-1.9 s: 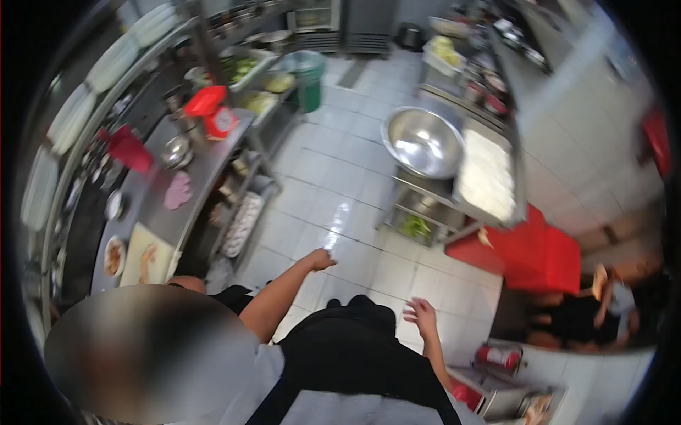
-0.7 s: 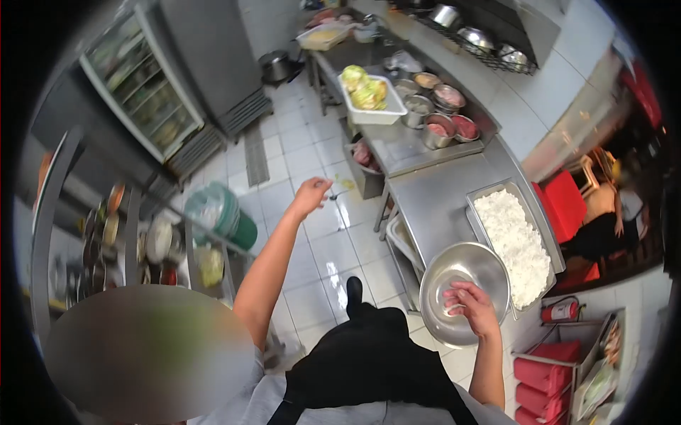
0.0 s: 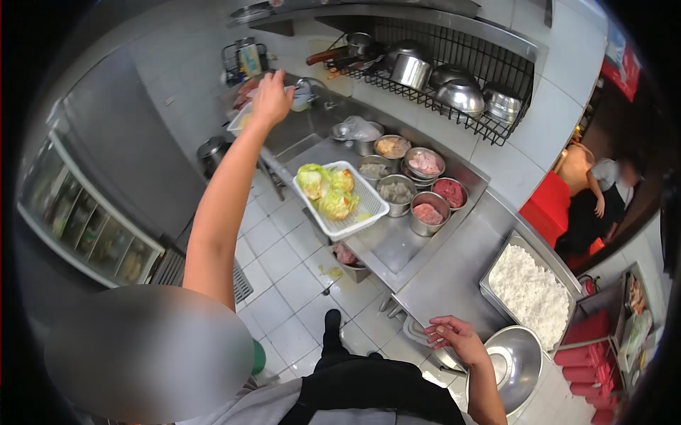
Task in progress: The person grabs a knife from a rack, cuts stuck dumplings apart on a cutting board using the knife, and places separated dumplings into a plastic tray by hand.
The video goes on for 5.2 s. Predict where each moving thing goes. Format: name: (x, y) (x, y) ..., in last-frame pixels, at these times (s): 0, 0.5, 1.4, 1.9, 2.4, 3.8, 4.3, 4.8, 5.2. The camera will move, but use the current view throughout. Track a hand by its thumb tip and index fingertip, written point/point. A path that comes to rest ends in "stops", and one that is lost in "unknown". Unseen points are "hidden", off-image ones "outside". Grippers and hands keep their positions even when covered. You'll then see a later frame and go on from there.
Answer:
cleaver with wooden handle: (336, 53) (339, 53) (281, 63) (466, 322) outside outside hidden hidden hidden
left hand: (293, 84)/(282, 67) (326, 62)/(323, 49) (257, 91)/(260, 88) (406, 306)/(407, 332) (477, 422)/outside outside unknown
right hand: (439, 326)/(431, 321) (388, 313)/(389, 309) (357, 295)/(359, 292) (397, 335)/(412, 322) outside outside outside unknown

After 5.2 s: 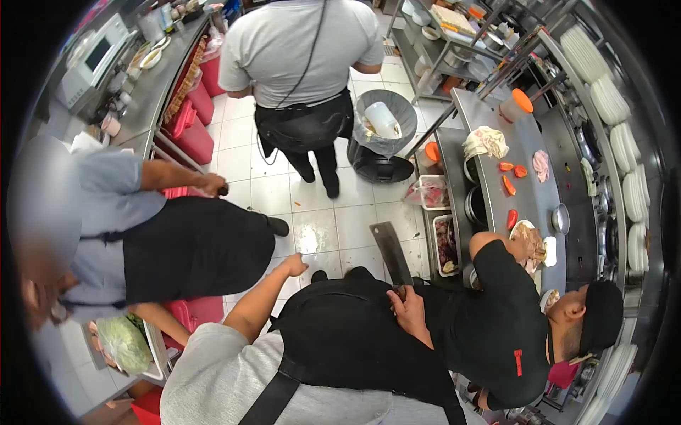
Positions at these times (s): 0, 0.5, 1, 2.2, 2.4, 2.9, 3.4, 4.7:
cleaver with wooden handle: (393, 258) (404, 140) (407, 136) (440, 14) (440, 17) (448, 21) (388, 66) (438, 28)
left hand: (309, 266)/(300, 256) (289, 212)/(279, 209) (331, 122)/(326, 123) (329, 43)/(325, 47) (377, 17)/(375, 22) (416, 5)/(413, 12) (435, 16)/(429, 20) (452, 15)/(451, 23)
right hand: (389, 290)/(395, 288) (399, 166)/(403, 170) (395, 146)/(396, 152) (427, 14)/(426, 18) (428, 16)/(425, 20) (431, 17)/(432, 23) (391, 64)/(384, 65) (421, 21)/(422, 28)

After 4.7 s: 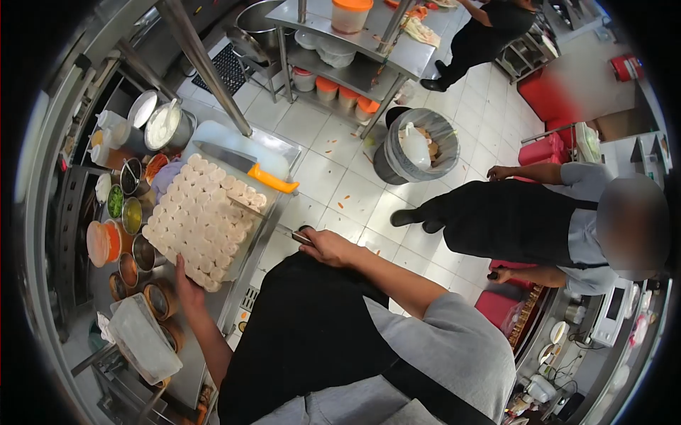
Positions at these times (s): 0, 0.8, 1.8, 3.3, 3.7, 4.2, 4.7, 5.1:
cleaver with wooden handle: (266, 219) (259, 184) (227, 179) (240, 165) (247, 194) (245, 199) (240, 178) (215, 155)
slab of stuck-together dumplings: (203, 221) (196, 222) (196, 225) (199, 228) (193, 229) (191, 232) (189, 238) (187, 236)
left hand: (177, 253)/(184, 244) (173, 248)/(175, 240) (183, 249)/(182, 244) (183, 257)/(183, 253) (178, 254)/(177, 250) (176, 256)/(174, 253) (175, 260)/(170, 259) (178, 264)/(170, 260)
right hand: (301, 247)/(303, 235) (285, 230)/(291, 223) (256, 212)/(267, 208) (263, 208)/(276, 206) (272, 227)/(281, 220) (272, 232)/(281, 225) (264, 208)/(273, 201) (237, 192)/(248, 184)

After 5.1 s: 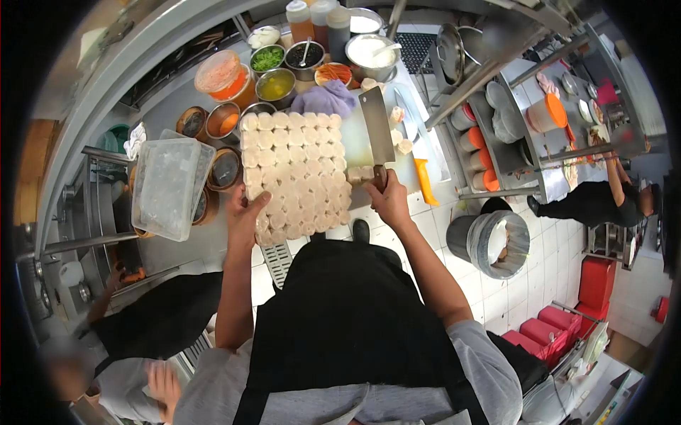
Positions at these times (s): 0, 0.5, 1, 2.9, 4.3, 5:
cleaver with wooden handle: (377, 132) (334, 78) (376, 83) (426, 145) (406, 193) (399, 190)
slab of stuck-together dumplings: (295, 174) (296, 177) (309, 168) (357, 138) (369, 146) (322, 189)
purple cloth: (325, 100) (329, 98) (368, 106) hidden (176, 112) (176, 112)
left hand: (268, 191)/(261, 179) (268, 199)/(260, 189) (275, 191)/(271, 179) (183, 100)/(187, 104) (341, 160)/(336, 150) (280, 214)/(287, 196)
right hand: (368, 180)/(381, 181) (355, 114)/(361, 97) (394, 106)/(400, 91) (413, 215)/(422, 212) (429, 218)/(435, 210) (422, 224)/(429, 218)

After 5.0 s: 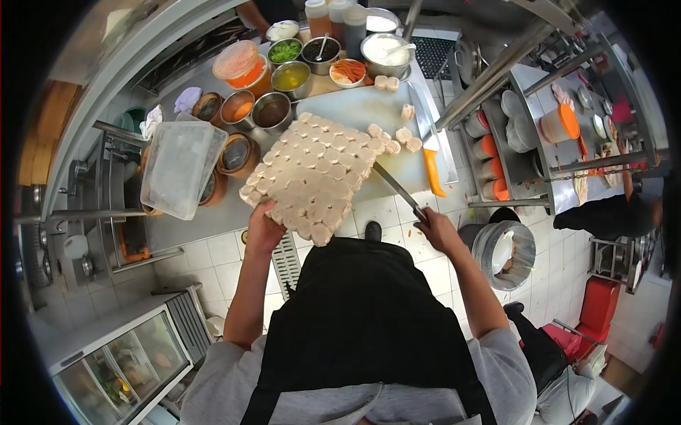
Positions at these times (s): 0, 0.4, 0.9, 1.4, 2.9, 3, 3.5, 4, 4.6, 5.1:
cleaver with wooden handle: (394, 186) (421, 179) (427, 104) (360, 157) (358, 146) (395, 115) (355, 149) (412, 119) (380, 147) (378, 113)
slab of stuck-together dumplings: (311, 175) (304, 169) (304, 169) (299, 167) (305, 166) (306, 165) (298, 169) (305, 164) (305, 162) (311, 159)
left hand: (269, 198)/(279, 183) (265, 179)/(276, 170) (272, 176)/(277, 167) (269, 169)/(272, 162) (284, 169)/(287, 162) (284, 169)/(287, 163) (280, 169)/(283, 164) (288, 166)/(293, 160) (290, 163)/(294, 158) (294, 162)/(298, 158)
right hand: (416, 223)/(425, 218) (419, 231)/(424, 228) (384, 175)/(389, 175) (369, 195)/(379, 195) (369, 192)/(379, 188) (378, 183)/(386, 182) (366, 189)/(375, 183) (377, 188)/(384, 185) (364, 191)/(372, 187) (376, 160)/(381, 159)

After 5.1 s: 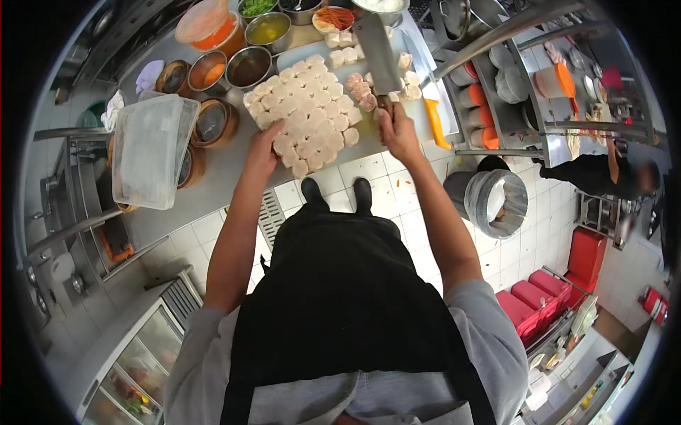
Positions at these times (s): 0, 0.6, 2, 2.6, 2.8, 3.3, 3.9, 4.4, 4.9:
cleaver with wooden handle: (378, 60) (476, 40) (358, 125) (353, 98) (352, 102) (343, 105) (370, 68) (341, 91) (335, 105)
slab of stuck-together dumplings: (304, 114) (303, 115) (269, 82) (290, 143) (305, 135) (309, 122) (311, 121) (306, 117) (299, 116)
left hand: (283, 119)/(286, 115) (287, 120)/(281, 113) (265, 80)/(254, 74) (275, 144)/(269, 135) (293, 137)/(289, 127) (299, 121)/(292, 115) (297, 119)/(293, 114) (293, 114)/(288, 109) (292, 107)/(284, 104)
right hand: (379, 110)/(382, 109) (399, 110)/(401, 112) (355, 178)/(362, 176) (372, 146)/(380, 148) (363, 158)/(372, 150) (361, 154)/(372, 152) (367, 136)/(377, 134) (352, 141)/(364, 137) (349, 153)/(362, 148)

